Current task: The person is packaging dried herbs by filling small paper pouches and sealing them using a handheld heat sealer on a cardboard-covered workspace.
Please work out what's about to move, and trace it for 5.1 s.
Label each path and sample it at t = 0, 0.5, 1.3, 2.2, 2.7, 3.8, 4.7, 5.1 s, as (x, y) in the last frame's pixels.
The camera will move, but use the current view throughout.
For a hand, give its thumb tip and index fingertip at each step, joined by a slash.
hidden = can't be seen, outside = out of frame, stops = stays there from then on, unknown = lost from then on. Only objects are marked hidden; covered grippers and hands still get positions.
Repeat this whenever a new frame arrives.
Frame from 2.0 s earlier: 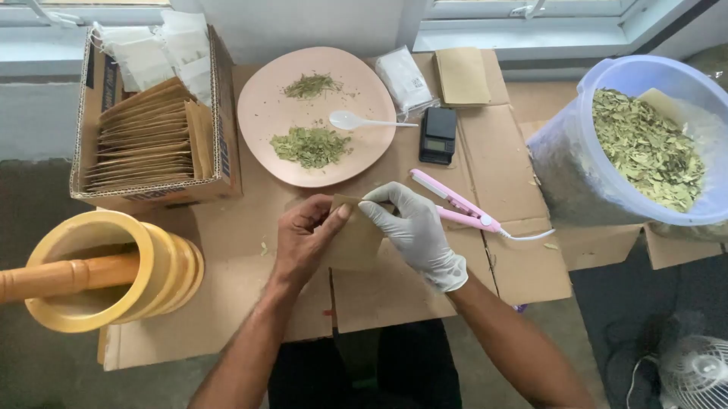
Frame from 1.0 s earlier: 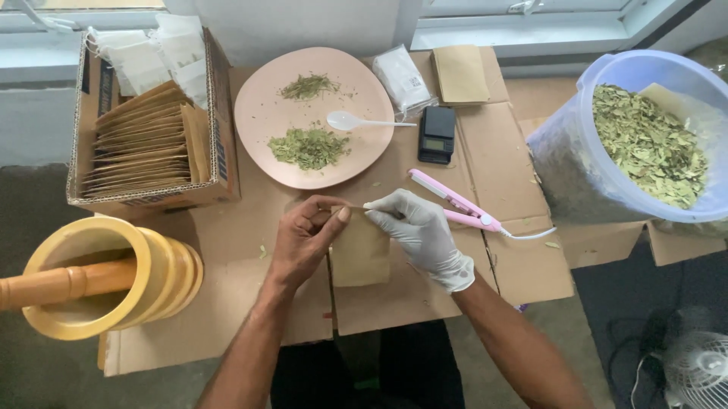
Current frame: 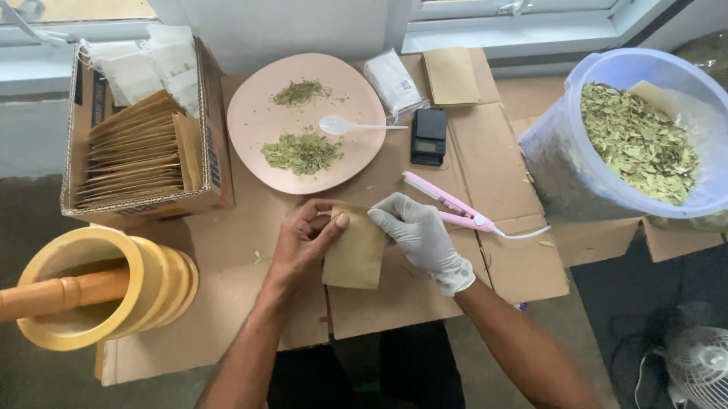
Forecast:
brown paper pouch: (355, 247) (361, 229) (362, 226) (367, 239) (354, 222) stops
pink handheld heat sealer: (449, 206) (449, 206) (443, 194) (397, 211) (383, 194) stops
left hand: (348, 220)/(349, 210) (353, 221)/(358, 206) (342, 215)/(356, 205) (355, 222)/(368, 217) (338, 208)/(355, 207) (337, 203)/(357, 211) (326, 198)/(354, 201) (328, 199)/(350, 200)
right hand: (373, 213)/(372, 214) (388, 196)/(390, 183) (443, 204)/(447, 175) (388, 221)/(389, 204) (377, 204)/(380, 183) stops

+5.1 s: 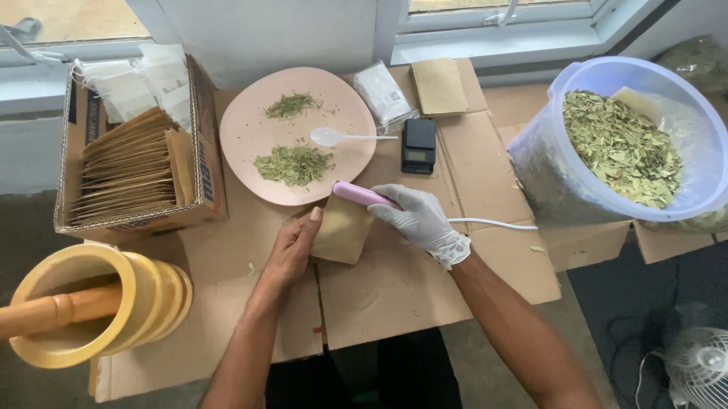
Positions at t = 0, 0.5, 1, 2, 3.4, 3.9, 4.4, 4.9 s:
left hand: (319, 210)/(342, 211) (328, 211)/(350, 215) (327, 212)/(349, 220) (327, 211)/(350, 227) (327, 212)/(351, 223) (329, 212)/(352, 223) (326, 215)/(349, 230) (326, 211)/(346, 234)

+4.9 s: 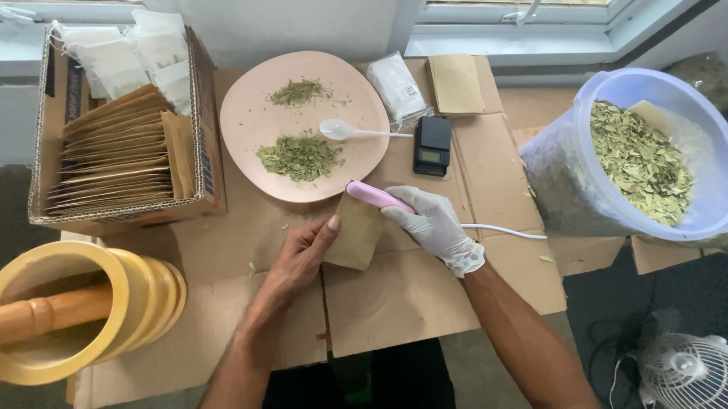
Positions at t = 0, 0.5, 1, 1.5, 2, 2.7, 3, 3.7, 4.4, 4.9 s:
brown paper pouch: (356, 232) (356, 230) (357, 225) (250, 178) (150, 113) (160, 116) (143, 108) (163, 121) (178, 143) (178, 143)
pink handheld heat sealer: (386, 201) (387, 200) (388, 198) (433, 188) stops
left hand: (340, 214)/(359, 237) (339, 216)/(362, 225) (332, 220)/(350, 214) (226, 187)/(240, 166) (106, 102)/(111, 98) (123, 98)/(127, 96) (117, 96)/(134, 99) (140, 109)/(139, 100) (161, 146)/(169, 136) (172, 170)/(169, 152)
right hand: (382, 211)/(383, 189) (380, 212)/(383, 190) (380, 210)/(380, 183) (424, 210)/(430, 172) (421, 210)/(429, 172) (423, 209)/(430, 172) (432, 208)/(428, 176) (425, 209)/(431, 175) stops

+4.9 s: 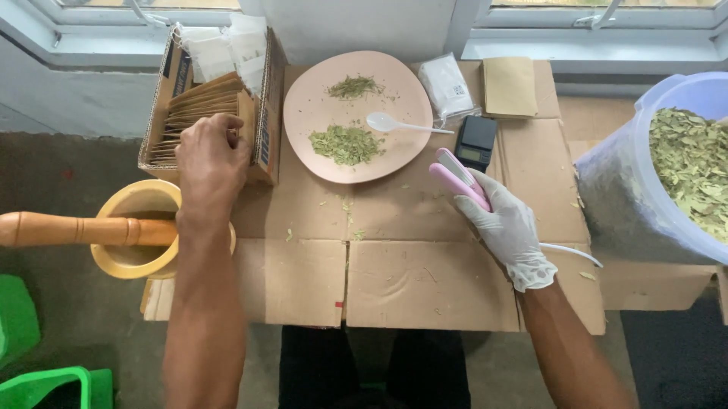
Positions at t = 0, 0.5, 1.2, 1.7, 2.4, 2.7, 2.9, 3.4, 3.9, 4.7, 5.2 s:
pink handheld heat sealer: (463, 184) (458, 191) (444, 206) (456, 205) stops
left hand: (239, 141)/(239, 127) (243, 133)/(243, 132) (357, 221)/(352, 224) (329, 194)/(337, 219) (343, 202)/(340, 220) (343, 198)/(340, 217) (337, 195)/(338, 215) (223, 25)/(221, 35) (248, 68)/(225, 70) (231, 72)/(232, 62) (222, 54)/(223, 46)
right hand: (450, 200)/(463, 168) (449, 208)/(465, 169) (440, 230)/(447, 181) (356, 226)/(364, 224) (354, 226)/(367, 227) (354, 225)/(369, 227) (352, 225)/(366, 227) (349, 219)/(364, 226) (369, 190)/(372, 200) (468, 164)/(463, 165) (465, 166)/(462, 167)

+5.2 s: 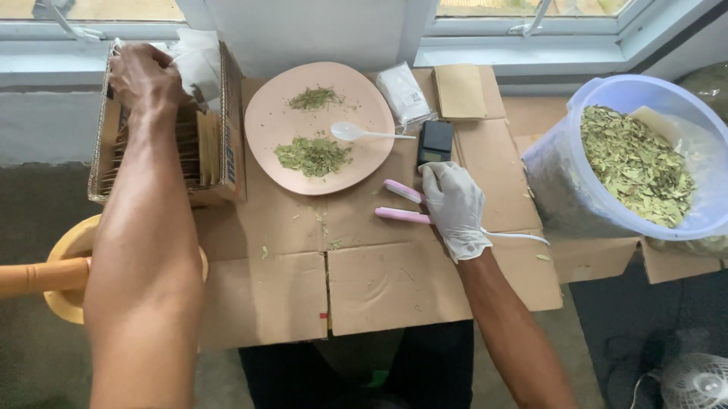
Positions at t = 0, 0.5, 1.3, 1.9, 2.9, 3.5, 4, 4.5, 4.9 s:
pink handheld heat sealer: (417, 207) (417, 207) (417, 207) (417, 207) (417, 207) (421, 212) (417, 242) (400, 245) (397, 243)
white tea bag with string: (163, 55) (205, 26) (353, 244) (340, 239) (342, 256) (341, 245) (357, 250) (369, 261) (367, 260)
left hand: (167, 72)/(168, 63) (187, 27)/(185, 25) (327, 235)/(332, 225) (269, 216)/(271, 219) (340, 272)/(300, 219) (338, 261)/(315, 203) (352, 264)/(338, 208) (364, 269)/(357, 217) (363, 269)/(359, 214)
right hand: (427, 171)/(424, 173) (431, 169)/(426, 170) (355, 227)/(352, 226) (345, 218)/(341, 222) (353, 234)/(349, 240) (417, 236)/(424, 199) (409, 266)/(410, 222) (395, 262)/(394, 233) (391, 256)/(392, 235)

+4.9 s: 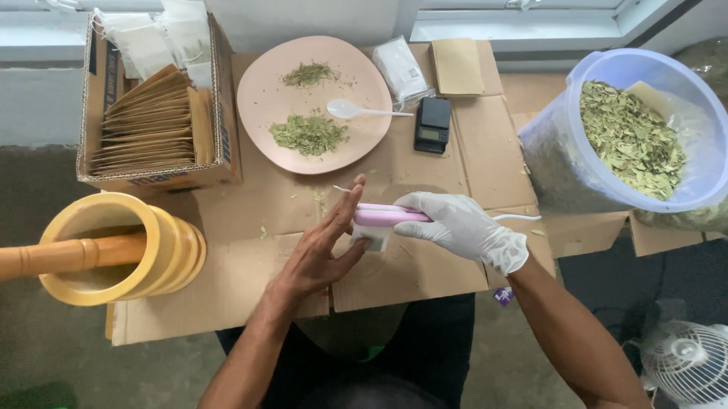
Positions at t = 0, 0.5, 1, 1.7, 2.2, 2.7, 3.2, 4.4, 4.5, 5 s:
pink handheld heat sealer: (399, 215) (390, 204) (380, 189) stops
white tea bag with string: (371, 231) (365, 221) (355, 206) stops
left hand: (366, 240)/(363, 184) (360, 228)/(355, 170) (344, 208)/(341, 156) (346, 212)/(339, 159) (351, 212)/(341, 155) (348, 218)/(341, 160) stops
right hand: (394, 228)/(393, 208) (389, 215)/(388, 195) (380, 202)/(378, 178) stops

